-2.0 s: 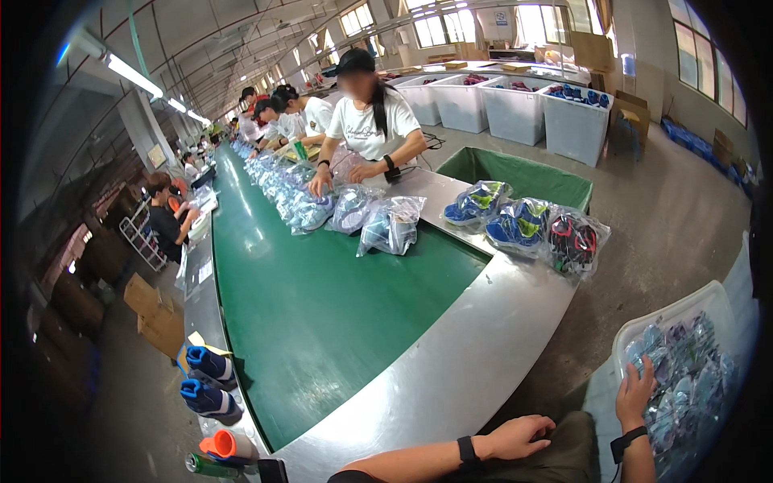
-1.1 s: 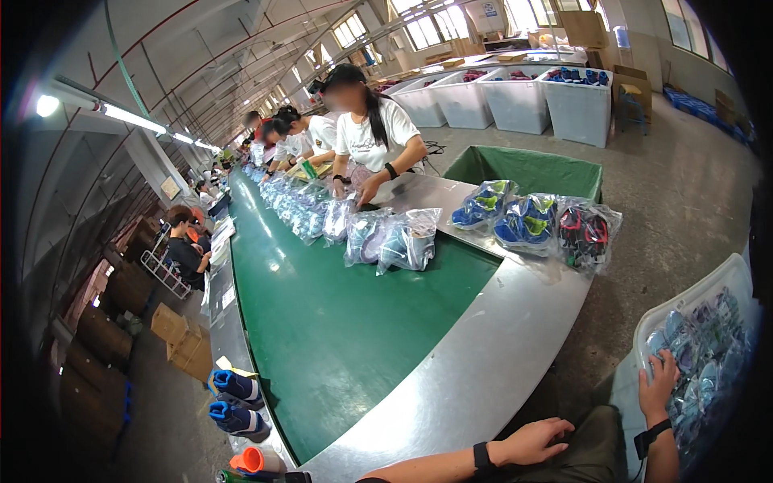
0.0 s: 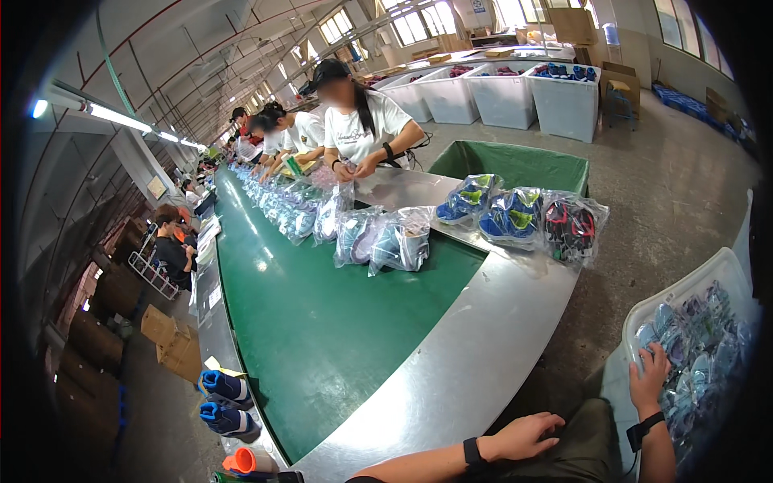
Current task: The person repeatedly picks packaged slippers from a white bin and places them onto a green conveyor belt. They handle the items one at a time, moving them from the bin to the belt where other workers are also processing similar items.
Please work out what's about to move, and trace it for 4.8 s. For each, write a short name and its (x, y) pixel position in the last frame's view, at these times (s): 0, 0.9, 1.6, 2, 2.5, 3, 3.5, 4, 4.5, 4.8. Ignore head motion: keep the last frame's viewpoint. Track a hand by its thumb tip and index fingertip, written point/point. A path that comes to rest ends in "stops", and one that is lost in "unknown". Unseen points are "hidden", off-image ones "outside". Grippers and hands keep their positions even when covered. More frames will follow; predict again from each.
bagged light blue and purple shoes: (401, 239) (401, 239) (401, 239) (401, 239) (401, 239) (428, 251) (442, 255) (456, 340) (481, 349) (597, 375)
left hand: (555, 440)/(563, 422) (555, 440)/(562, 422) (556, 440)/(564, 422) (559, 431)/(568, 422) (463, 325)/(471, 317) (394, 259)/(394, 268) (417, 277)/(414, 274) (401, 352)/(404, 325) (451, 350)/(423, 321) (531, 381)/(512, 339)
right hand: (635, 369)/(644, 354) (635, 369)/(644, 354) (634, 370)/(644, 355) (634, 370)/(643, 355) (633, 371)/(643, 356) (632, 374)/(642, 358) (630, 373)/(641, 358) (630, 369)/(640, 354) (619, 374)/(632, 352) (539, 437)/(560, 393)

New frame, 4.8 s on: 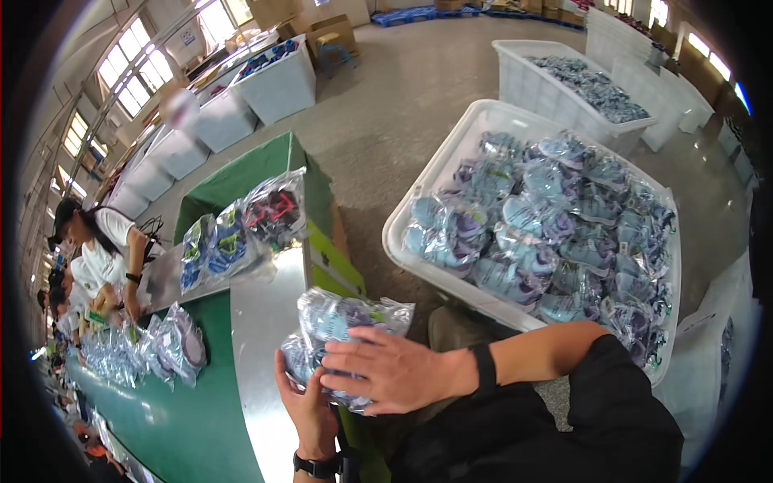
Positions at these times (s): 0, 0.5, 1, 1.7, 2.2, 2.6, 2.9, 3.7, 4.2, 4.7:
bagged light blue and purple shoes: (344, 338) (384, 263) (478, 181) (470, 193) stops
bagged light blue and purple shoes: (180, 344) (180, 344) (180, 344) (204, 347) (238, 374) (276, 381) (293, 369) (364, 362) (465, 161) (492, 160)
left hand: (318, 371)/(281, 349) (345, 359)/(325, 332) (245, 392)/(240, 381) (195, 356)/(184, 368) (213, 391)/(195, 383) (249, 396)/(229, 384) (276, 398)/(247, 368) (325, 389)/(309, 364) (282, 429)/(271, 413) (249, 440)/(244, 430)
right hand: (364, 409)/(325, 375) (426, 279)/(403, 244) (489, 217)/(475, 197) (457, 292)/(447, 267) (454, 290)/(444, 267) (444, 298)/(433, 275) (399, 359)/(375, 339) (367, 394)/(347, 374) (499, 178)/(496, 148) (498, 185)/(500, 161)

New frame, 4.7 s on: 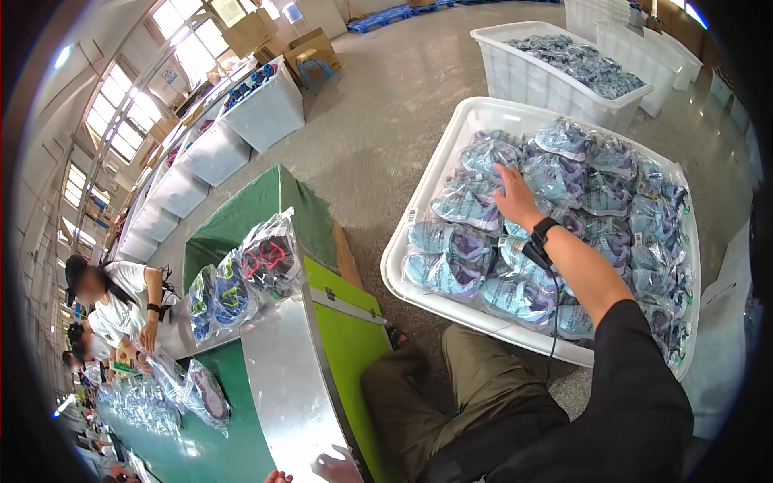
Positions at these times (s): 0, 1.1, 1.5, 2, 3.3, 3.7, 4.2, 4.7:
bagged light blue and purple shoes: (207, 395) (226, 389) (241, 405) (273, 414) (371, 329) (483, 115) (503, 128) (503, 128)
left hand: (279, 477)/(274, 468) (223, 402)/(224, 414) (258, 432)/(232, 427) (257, 435)/(246, 431) (366, 428)/(342, 402) (322, 467)/(313, 453) (332, 462)/(323, 450) (319, 462)/(304, 446)
right hand: (497, 193)/(496, 166) (467, 314)/(458, 297) (463, 316)/(456, 304) (457, 321)/(450, 308) (422, 343)/(406, 328) (510, 142)/(512, 98) (485, 264)/(481, 246) (430, 315)/(426, 299)

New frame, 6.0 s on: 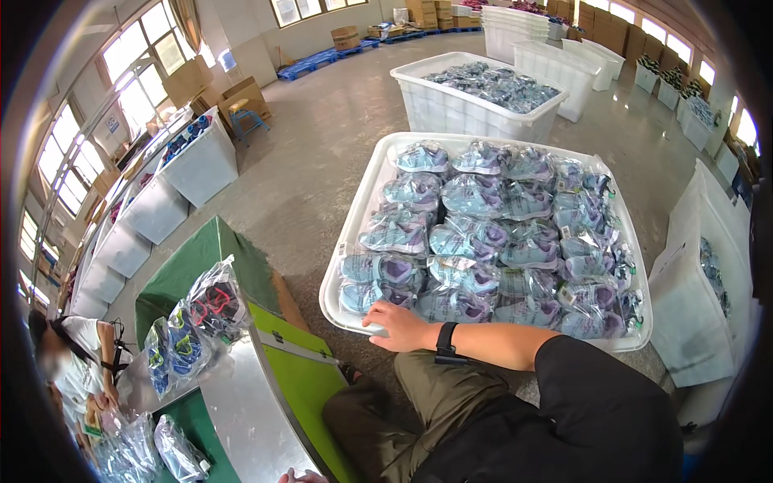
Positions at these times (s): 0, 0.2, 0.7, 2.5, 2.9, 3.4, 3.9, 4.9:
bagged light blue and purple shoes: (180, 449) (180, 449) (180, 449) (229, 467) (248, 461) (275, 397) (321, 250) (408, 153)
left hand: outside/(287, 473) outside/(287, 474) (292, 480)/(287, 468) outside (267, 479)/(237, 478) (266, 435)/(260, 419) (285, 410)/(273, 395) (261, 450)/(264, 447)
right hand: (374, 340)/(367, 326) (375, 340)/(368, 325) (387, 331)/(378, 318) unknown

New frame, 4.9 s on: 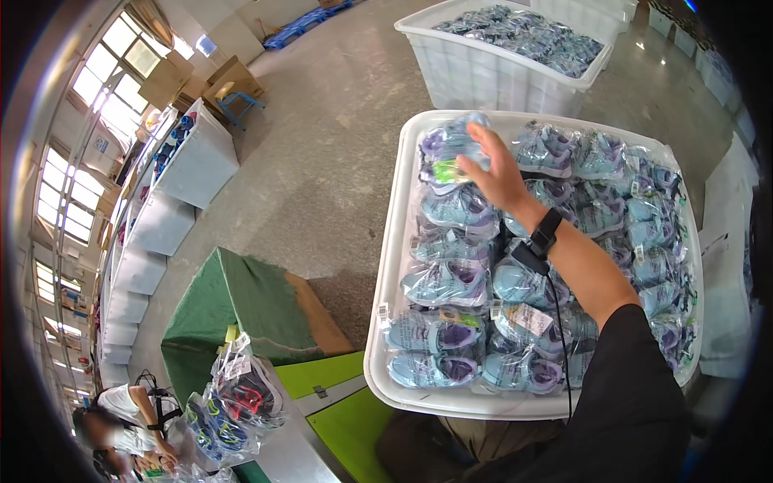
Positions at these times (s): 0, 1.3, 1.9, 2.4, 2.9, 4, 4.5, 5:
right hand: (463, 159)/(470, 127) (554, 128)/(545, 99) unknown

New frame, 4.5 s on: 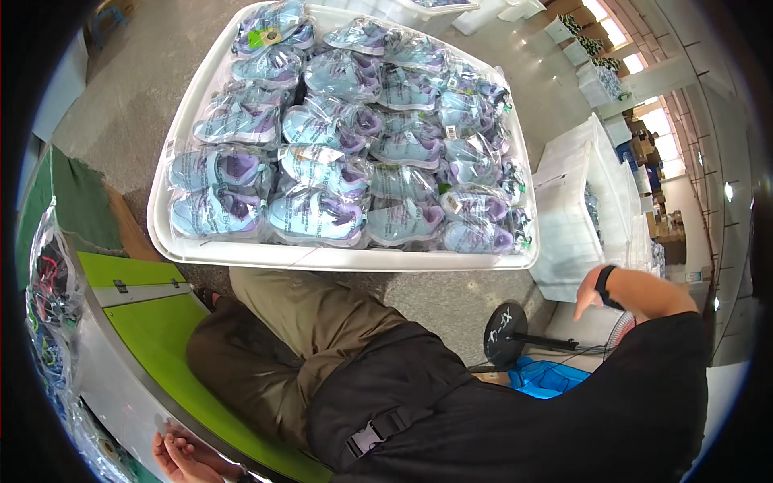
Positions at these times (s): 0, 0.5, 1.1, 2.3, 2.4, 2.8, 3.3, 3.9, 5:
left hand: (168, 436)/(162, 433) (169, 421)/(166, 407) (458, 332)/(455, 296) (436, 304)/(431, 302) (442, 306)/(439, 302) (504, 313)/(498, 318) (423, 338)/(417, 343) (290, 444)/(265, 418) (201, 480)/(175, 481)
right hand: (576, 322)/(588, 308) (544, 274)/(542, 276) unknown

